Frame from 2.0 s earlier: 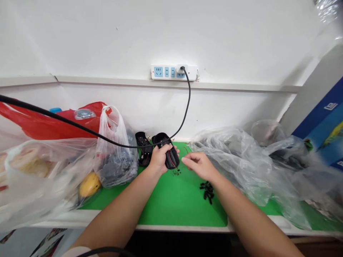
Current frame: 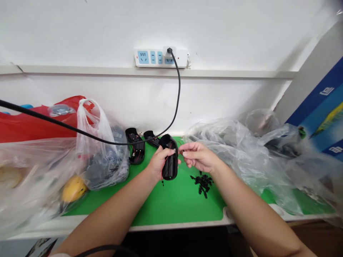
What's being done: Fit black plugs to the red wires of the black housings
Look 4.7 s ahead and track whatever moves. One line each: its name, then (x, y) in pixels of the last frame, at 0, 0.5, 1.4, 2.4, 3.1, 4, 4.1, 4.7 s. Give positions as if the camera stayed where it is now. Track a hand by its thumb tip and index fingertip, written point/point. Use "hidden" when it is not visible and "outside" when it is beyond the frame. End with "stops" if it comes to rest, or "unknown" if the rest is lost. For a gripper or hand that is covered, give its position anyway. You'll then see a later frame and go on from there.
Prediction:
left hand: (175, 152)/(172, 147) (175, 151)/(172, 146) (176, 152)/(170, 146) (180, 154)/(172, 142) (179, 154)/(172, 140) (177, 155)/(172, 143) (177, 155)/(172, 144) (179, 156)/(176, 148)
right hand: (185, 156)/(180, 150) (186, 149)/(183, 147) (186, 151)/(182, 149) (182, 156)/(181, 153) (178, 154)/(180, 153) (176, 160)/(172, 155) (177, 161)/(173, 155) (190, 141)/(180, 140)

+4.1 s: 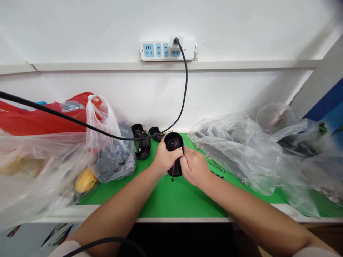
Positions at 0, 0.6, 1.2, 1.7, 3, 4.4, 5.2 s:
black plastic housing with red wire: (175, 153) (178, 157) (190, 167) (193, 154) (192, 251) hidden hidden
black plastic housing with red wire: (156, 133) (156, 133) (156, 133) (156, 133) (156, 133) (163, 139) (168, 140)
left hand: (183, 151)/(178, 139) (185, 151)/(181, 143) (197, 168)/(193, 147) (197, 166)/(194, 146) outside/(192, 224) outside (174, 137)/(173, 134)
right hand: (182, 156)/(179, 150) (196, 137)/(186, 135) (199, 141)/(187, 138) (205, 141)/(194, 139) (192, 140)/(185, 140) (166, 155)/(178, 136) (198, 141)/(193, 129)

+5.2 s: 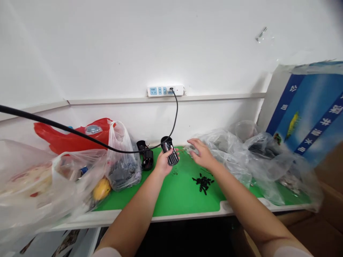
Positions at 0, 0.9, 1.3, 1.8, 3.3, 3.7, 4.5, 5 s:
black plastic housing with red wire: (169, 151) (171, 153) (171, 154) (171, 154) (174, 159) (174, 161) stops
left hand: (174, 149)/(173, 147) (175, 152)/(174, 150) (175, 153)/(174, 150) (172, 150)/(173, 150) (179, 155)/(176, 153) stops
right hand: (191, 151)/(187, 142) (187, 160)/(184, 159) (187, 161)/(185, 161) (184, 163)/(184, 165) (195, 181)/(195, 179) (195, 178)/(197, 180) (190, 168)/(192, 170) (190, 167)/(192, 170)

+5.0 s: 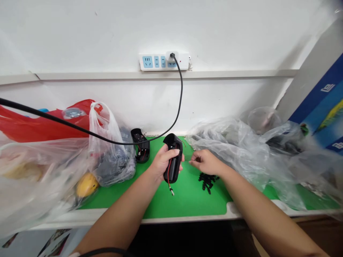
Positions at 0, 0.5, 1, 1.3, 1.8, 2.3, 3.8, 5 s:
black plastic housing with red wire: (173, 158) (175, 157) (180, 160) (182, 162) (181, 162) (181, 162) (174, 160) (176, 159)
small black plug: (195, 160) (193, 151) (188, 153) (189, 155) (189, 156) (189, 156) (190, 152) (191, 152)
left hand: (180, 150)/(177, 148) (179, 149)/(175, 145) (186, 157)/(180, 142) (187, 160)/(182, 144) (187, 161)/(183, 146) (187, 160)/(183, 145) (181, 153)/(179, 149) (183, 151)/(177, 147)
right hand: (191, 162)/(193, 165) (191, 154)/(189, 151) (186, 158)/(183, 154) (187, 159)/(184, 159) (187, 161)/(185, 161) (187, 160)/(187, 166) (190, 149)/(188, 153) (193, 151)/(189, 151)

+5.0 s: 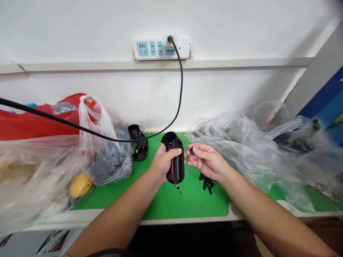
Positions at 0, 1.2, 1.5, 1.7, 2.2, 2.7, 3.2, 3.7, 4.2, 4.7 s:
black plastic housing with red wire: (174, 158) (178, 159) (179, 159) (178, 159) (178, 159) (176, 158) (178, 159) (177, 159) (187, 169) (191, 153)
small black plug: (191, 151) (188, 155) (188, 155) (188, 155) (188, 155) (185, 153) (187, 156) (186, 153) hidden hidden
left hand: (182, 150)/(176, 145) (187, 154)/(179, 141) (187, 154)/(179, 136) (187, 154)/(180, 140) (187, 156)/(180, 142) (184, 153)/(180, 145) (184, 156)/(180, 143) (185, 153)/(179, 147) (197, 167)/(195, 155) (198, 166)/(196, 149)
right hand: (194, 149)/(189, 149) (189, 155)/(188, 153) (189, 155)/(188, 153) (189, 156)/(189, 155) (189, 155)/(189, 155) (186, 154)/(188, 166) (187, 161)/(182, 162) (186, 159)/(180, 159) (197, 148)/(187, 136) (193, 148)/(192, 137)

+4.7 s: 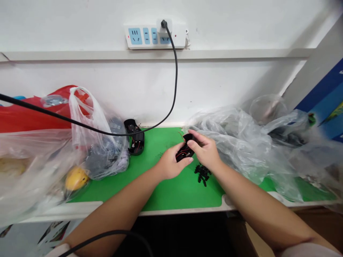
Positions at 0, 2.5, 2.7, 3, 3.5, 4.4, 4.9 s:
black plastic housing with red wire: (135, 138) (174, 157) (170, 160) (154, 195) (166, 133) (167, 140) (169, 143)
right hand: (188, 142)/(187, 131) (182, 164)/(192, 161) (189, 167)/(199, 167) (184, 191)/(185, 184) (197, 122)/(191, 122) (189, 141)/(190, 147) (199, 165)/(207, 162)

